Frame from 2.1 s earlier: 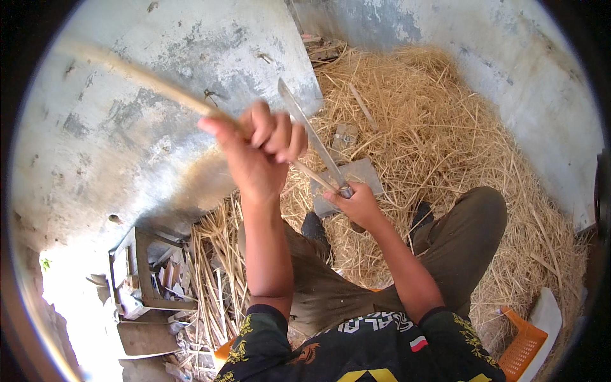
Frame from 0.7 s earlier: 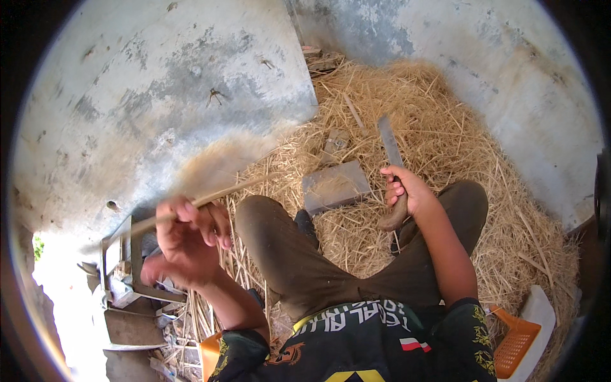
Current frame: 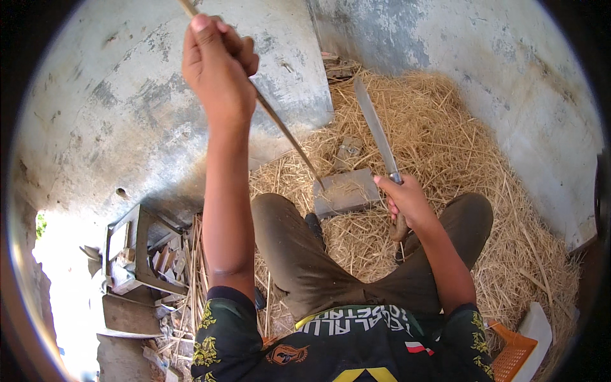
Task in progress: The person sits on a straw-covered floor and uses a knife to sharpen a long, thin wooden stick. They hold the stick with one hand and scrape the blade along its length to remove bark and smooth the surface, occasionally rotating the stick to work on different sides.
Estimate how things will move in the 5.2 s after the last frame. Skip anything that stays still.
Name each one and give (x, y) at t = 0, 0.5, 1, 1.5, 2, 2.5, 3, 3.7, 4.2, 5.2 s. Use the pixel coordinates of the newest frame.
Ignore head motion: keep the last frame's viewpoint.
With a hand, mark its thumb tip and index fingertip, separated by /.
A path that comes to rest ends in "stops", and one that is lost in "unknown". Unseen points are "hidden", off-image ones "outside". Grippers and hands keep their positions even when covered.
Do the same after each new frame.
long thin wooden stick: (256, 94) (290, 96) (298, 87) (357, 59) (367, 92) (350, 92) (346, 92) (311, 92) (284, 94) (279, 91)
long knife with wooden handle: (386, 153) (353, 160) (399, 143) (390, 170) (403, 161) (386, 151) (373, 153) (335, 157) (341, 188) (342, 191)
left hand: (201, 19)/(224, 31) outside/(256, 24) (213, 8)/(251, 34) (324, 32)/(349, 54) (353, 35)/(370, 57) (317, 38)/(339, 60) (306, 42)/(331, 63) unknown
right hand: (380, 178)/(391, 192) (348, 190)/(360, 206) (386, 178)/(398, 195) (395, 195)/(403, 214) (403, 197)/(409, 212) (388, 181)/(397, 194) (373, 182)/(378, 190) (352, 200)/(361, 209) (341, 211)/(345, 218) (345, 217)/(350, 224)

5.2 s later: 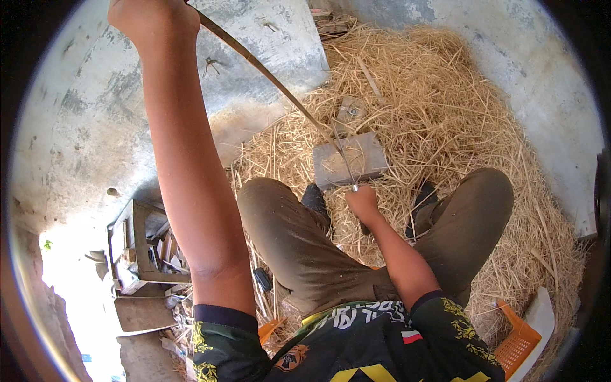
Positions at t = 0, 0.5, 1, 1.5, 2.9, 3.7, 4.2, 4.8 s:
long thin wooden stick: (248, 55) (259, 53) (261, 46) (256, 46) (227, 65) (232, 35) (296, 57) (242, 167)
long knife with wooden handle: (345, 160) (354, 176) (356, 182) (353, 170) (361, 176) (381, 131) (365, 89) (357, 143)
right hand: (350, 190)/(356, 197) (357, 201)/(362, 204) (362, 208)/(368, 207) (354, 196)/(357, 205) (367, 208)/(373, 209) (374, 160)/(376, 171) (374, 155)/(378, 164) (366, 172)/(373, 170)

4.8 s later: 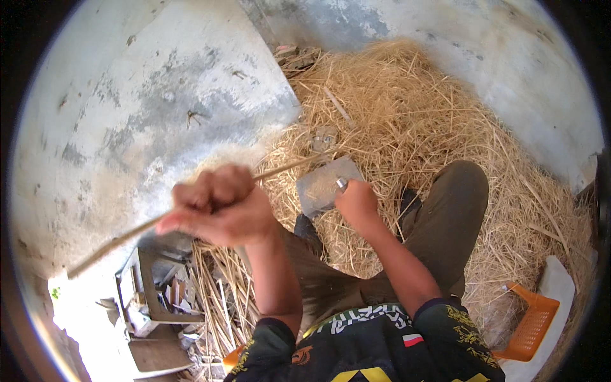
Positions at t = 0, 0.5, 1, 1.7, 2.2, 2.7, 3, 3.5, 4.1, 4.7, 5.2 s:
long thin wooden stick: (215, 195) (208, 208) (172, 232) (224, 227) (231, 220) (233, 225) (226, 245) (196, 274) (191, 243) (234, 190) (272, 153)
long knife with wooden handle: (327, 167) (293, 160) (320, 162) (257, 185) (243, 204) (238, 202) (255, 188) (307, 186) (337, 133) (289, 165) (298, 157)
left hand: (149, 237)/(199, 211) (108, 296)/(144, 277) unknown
right hand: (338, 191)/(346, 188) (319, 190)/(324, 186) (323, 184)/(329, 186) (302, 219)/(307, 211) (303, 223)/(307, 212) (302, 216)/(309, 211) (307, 212)/(315, 210) (319, 202)/(326, 194) (339, 178)/(343, 188) (323, 215)/(331, 210) (341, 200)/(348, 196)

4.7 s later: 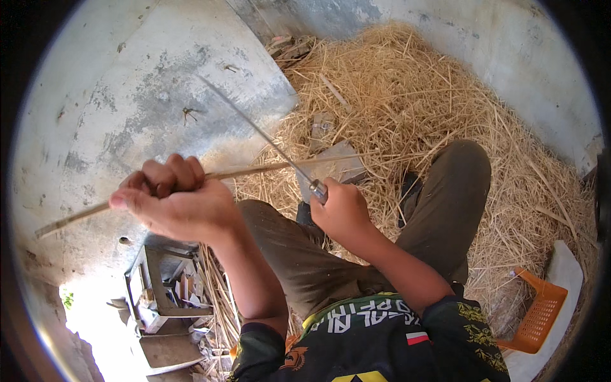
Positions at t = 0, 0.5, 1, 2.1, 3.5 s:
long thin wooden stick: (212, 177) (244, 138) (282, 54) (218, 121) (229, 171)
long knife with wooden handle: (282, 153) (291, 144) (357, 140) (327, 151) (368, 152)
left hand: (109, 200)/(154, 191) (140, 144)/(192, 150) (192, 8)/(240, 24) (95, 140)/(146, 143) (169, 292)/(172, 279)
right hand: (317, 201)/(326, 196) (336, 185)/(344, 181) (361, 168)/(367, 166) (336, 173)/(343, 170) (348, 156)/(356, 166)

